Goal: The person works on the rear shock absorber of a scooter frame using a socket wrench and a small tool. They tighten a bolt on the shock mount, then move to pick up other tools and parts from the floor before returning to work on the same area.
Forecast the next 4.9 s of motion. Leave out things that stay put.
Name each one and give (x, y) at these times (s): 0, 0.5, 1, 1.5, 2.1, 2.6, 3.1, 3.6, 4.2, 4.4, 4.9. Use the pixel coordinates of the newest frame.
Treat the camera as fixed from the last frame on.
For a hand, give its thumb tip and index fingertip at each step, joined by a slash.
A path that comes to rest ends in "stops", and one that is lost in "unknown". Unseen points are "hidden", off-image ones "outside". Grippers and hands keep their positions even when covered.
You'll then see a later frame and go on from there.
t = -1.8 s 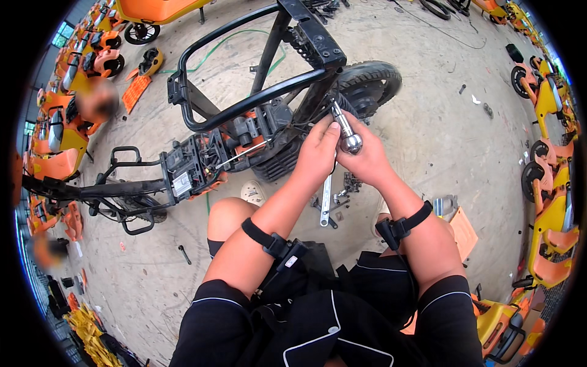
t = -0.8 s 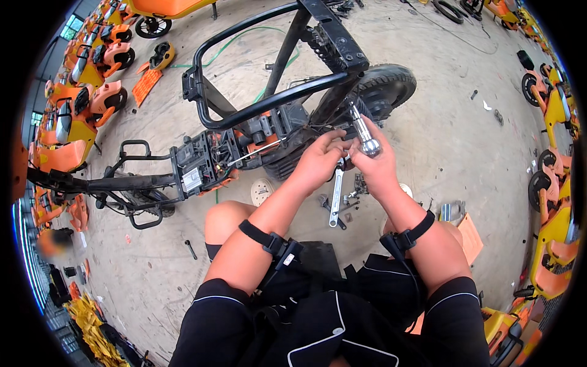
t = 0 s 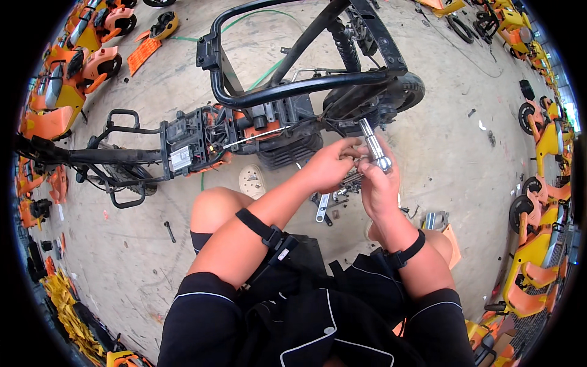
ratchet socket wrench with red handle: (377, 160) (381, 148) (359, 161) (372, 153) (373, 148) (356, 154) (339, 156) (334, 157) (329, 161) (326, 165) (320, 165)
left hand: (351, 161)/(357, 144) (355, 159)/(353, 157) (345, 179)/(338, 169) (348, 171)/(345, 162) (353, 175)/(349, 161) (340, 168)/(333, 159) (302, 170)/(287, 170) (298, 173)/(281, 175) (291, 179)/(275, 179) (292, 180)/(275, 183) (287, 180)/(278, 169)
right hand: (368, 165)/(374, 135) (375, 153)/(378, 124) (372, 155)/(374, 124) (365, 154)/(375, 121) (364, 148)/(375, 115) (365, 146)/(370, 116) (371, 139)/(361, 126) (375, 128)/(357, 121) (369, 131)/(354, 126) (368, 133)/(352, 128) (367, 131)/(358, 131)

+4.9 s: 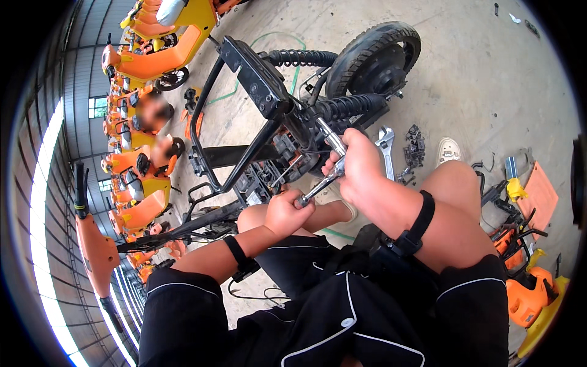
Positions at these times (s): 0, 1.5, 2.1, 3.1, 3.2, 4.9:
ratchet socket wrench with red handle: (323, 184) (327, 189) (320, 180) (328, 180) (327, 180) (299, 195)
left hand: (310, 202)/(302, 196) (309, 211)/(304, 208) (308, 201)/(299, 204) (319, 204)/(309, 198) (318, 205)/(309, 199) (229, 213)/(243, 221)
right hand: (343, 136)/(332, 144) (346, 142)/(331, 141) (340, 133)/(328, 135) (330, 129)/(329, 139) (330, 129)/(328, 139) (344, 173)/(343, 128)

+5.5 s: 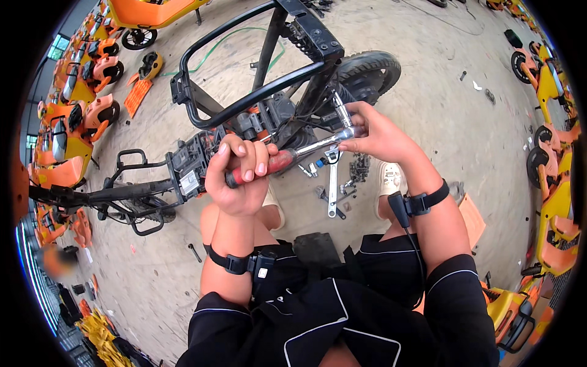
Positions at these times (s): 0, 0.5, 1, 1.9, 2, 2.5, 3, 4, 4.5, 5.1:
ratchet socket wrench with red handle: (301, 151) (301, 151) (308, 148) (308, 144) (311, 143) (320, 141) (322, 140) (311, 149) stops
left hand: (220, 146)/(238, 155) (226, 152)/(239, 150) (230, 161)/(246, 149) (232, 142)/(248, 151) (235, 144)/(249, 154) (261, 145)/(271, 160) (259, 141)/(266, 159) (229, 160)/(237, 168) (223, 160)/(232, 169) (231, 168)/(238, 176)
right hand: (341, 148)/(346, 112) (342, 148)/(343, 105) (341, 147)/(340, 96) (328, 109)/(327, 116) (329, 112)/(328, 117) (334, 113)/(328, 116) (334, 112)/(327, 116) (323, 118)/(318, 122) (322, 120)/(318, 123) (329, 118)/(325, 124)

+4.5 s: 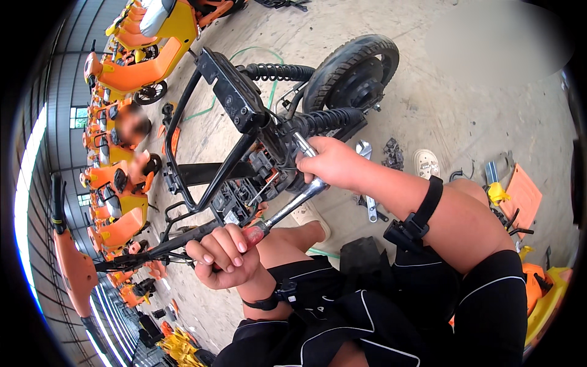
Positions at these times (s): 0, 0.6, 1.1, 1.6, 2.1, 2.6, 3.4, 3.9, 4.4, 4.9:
ratchet socket wrench with red handle: (281, 214) (281, 214) (280, 212) (273, 214) (273, 217) (273, 217) (270, 210) (261, 217) (237, 229) (228, 227)
left hand: (199, 258)/(207, 262) (212, 255)/(218, 260) (219, 244)/(222, 245) (205, 249)/(216, 252) (211, 259)/(226, 262) (197, 262)/(217, 267) (194, 257)/(210, 262) (208, 243)/(214, 230) (126, 321)/(108, 319) (101, 334)/(91, 330)
right hand: (300, 164)/(301, 166) (307, 160)/(307, 165) (302, 150)/(312, 155) (309, 133)/(316, 135) (303, 209)/(314, 195) (292, 206)/(311, 201) (288, 206)/(306, 196) (249, 245)/(247, 227) (224, 252)/(227, 234) (222, 247)/(222, 233)

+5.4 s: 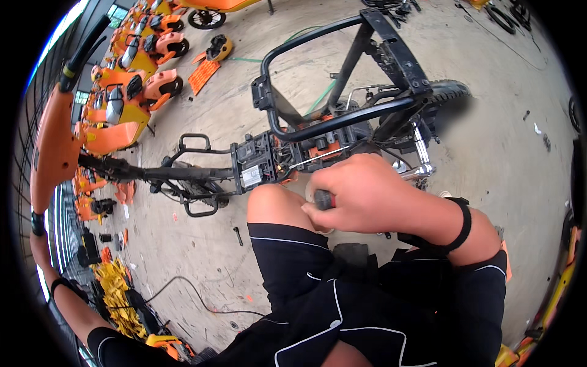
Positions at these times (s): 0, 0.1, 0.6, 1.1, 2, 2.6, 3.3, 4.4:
ratchet socket wrench with red handle: (367, 186) (366, 185) (371, 209) (376, 208) (365, 197) (366, 187) (377, 173) (382, 203)
left hand: (44, 230)/(40, 225) (43, 228)/(39, 223) (48, 233)/(43, 231) (53, 241)/(38, 244) (298, 201)/(307, 189) (332, 214)/(324, 206) (367, 187)/(364, 183) (392, 200)/(392, 194)
right hand: (315, 211)/(328, 199) (309, 207)/(323, 195) (301, 233)/(317, 224) (321, 238)/(332, 221) (350, 215)/(348, 204) (361, 210)/(362, 208) (398, 178)/(410, 160) (388, 215)/(397, 192)

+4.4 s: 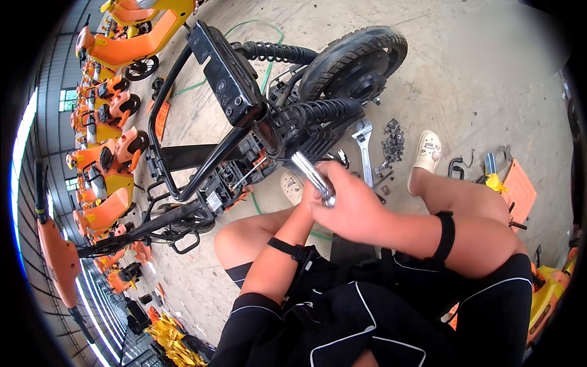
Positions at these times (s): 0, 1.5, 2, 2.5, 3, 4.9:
ratchet socket wrench with red handle: (321, 188) (301, 56) (264, 82) (294, 66) (348, 140) (444, 137)
left hand: (343, 176)/(342, 169) (358, 172)/(361, 159) (358, 171)/(364, 157) (348, 174)/(347, 166) (320, 206)/(314, 177) (349, 175)/(345, 168)
right hand: (314, 207)/(321, 174) (282, 73)/(289, 64) (270, 70)/(282, 57) (321, 35)/(332, 27) (353, 155)/(360, 135) (453, 81)/(447, 92)

